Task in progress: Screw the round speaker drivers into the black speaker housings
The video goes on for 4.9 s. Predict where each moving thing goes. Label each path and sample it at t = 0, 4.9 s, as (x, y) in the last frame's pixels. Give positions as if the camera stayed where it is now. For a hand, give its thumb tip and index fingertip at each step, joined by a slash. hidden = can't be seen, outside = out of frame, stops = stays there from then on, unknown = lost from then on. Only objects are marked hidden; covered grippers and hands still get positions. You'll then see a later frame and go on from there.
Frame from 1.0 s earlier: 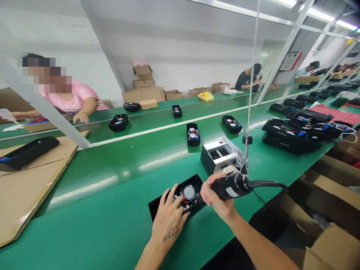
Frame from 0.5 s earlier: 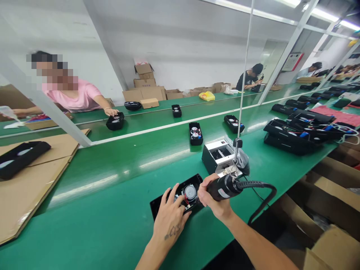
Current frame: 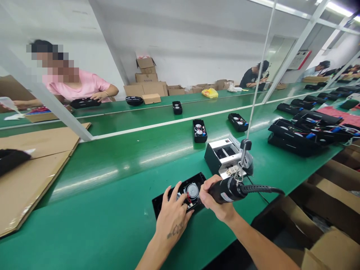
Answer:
black electric screwdriver: (225, 191) (237, 167)
black speaker housing: (181, 198) (143, 145)
left hand: (191, 209)/(188, 210) (134, 176)/(130, 172)
right hand: (202, 193)/(205, 191) (216, 202)/(217, 205)

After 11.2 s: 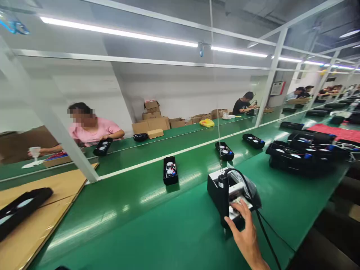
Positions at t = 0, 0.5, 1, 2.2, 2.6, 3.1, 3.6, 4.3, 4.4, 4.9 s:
black electric screwdriver: (224, 200) (243, 211) (243, 200) stops
black speaker housing: hidden hidden (161, 266) (188, 257) (186, 257) (190, 256) (191, 256) (192, 238) stops
right hand: (229, 215)/(239, 200) (240, 227)/(244, 213) (228, 259)/(223, 250) outside outside/(186, 269) (196, 268)/outside unknown

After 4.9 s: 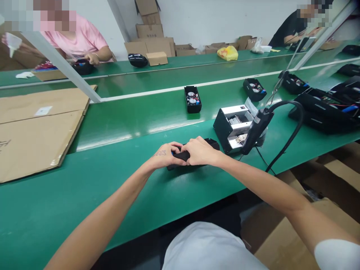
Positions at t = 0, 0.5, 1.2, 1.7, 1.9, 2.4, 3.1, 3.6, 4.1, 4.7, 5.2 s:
black electric screwdriver: (256, 131) (256, 131) (256, 131) (256, 131) (256, 131) (256, 131) (256, 131) (256, 130) (295, 134) (286, 133) (218, 148)
black speaker housing: (193, 154) (193, 154) (193, 154) (193, 154) (193, 154) (194, 154) (193, 162) (192, 165) (190, 167) (197, 160) (194, 158)
left hand: (187, 164)/(178, 161) (187, 164)/(179, 161) (187, 165)/(179, 161) (187, 164)/(179, 161) (187, 164)/(179, 161) (188, 165)/(180, 162) (185, 173)/(188, 169) (183, 174)/(186, 174) (181, 174)/(184, 175) (189, 168)/(192, 169) (190, 166)/(194, 163)
right hand: (184, 162)/(184, 157) (188, 164)/(186, 158) (186, 165)/(185, 157) (188, 163)/(185, 158) (189, 164)/(186, 159) (188, 165)/(186, 159) (191, 170)/(186, 170) (249, 132)/(259, 124) (270, 126)/(277, 126) (257, 139)/(255, 129) (189, 160)/(197, 152)

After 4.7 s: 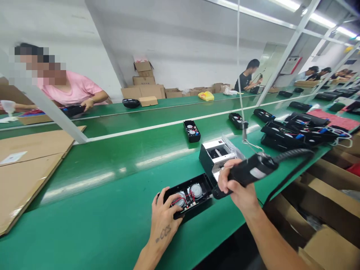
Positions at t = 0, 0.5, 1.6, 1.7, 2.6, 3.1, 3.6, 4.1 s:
black electric screwdriver: (245, 174) (195, 194) (183, 197) (211, 189) (239, 179) (240, 181) (259, 161) (254, 184)
left hand: (178, 212)/(180, 213) (179, 209)/(183, 205) (178, 208)/(182, 199) (176, 212)/(178, 208) (176, 217)/(177, 207) (189, 213)/(189, 212) (192, 213)/(190, 213) (192, 212)/(193, 210)
right hand: (226, 180)/(226, 169) (170, 209)/(178, 199) (159, 213)/(171, 206) (191, 192)/(196, 187) (224, 174)/(227, 174) (226, 176)/(229, 175) (241, 153)/(247, 156) (234, 181)/(235, 179)

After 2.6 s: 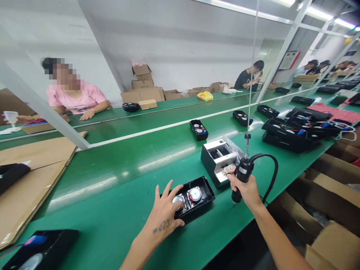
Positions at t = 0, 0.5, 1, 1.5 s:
black electric screwdriver: (242, 178) (243, 181) (261, 160) (257, 184)
left hand: (181, 219)/(181, 208) (193, 215)/(193, 214) (197, 214)/(194, 215) (197, 213)/(197, 212)
right hand: (227, 174)/(230, 174) (229, 177)/(232, 175) (243, 153)/(249, 155) (237, 181)/(238, 179)

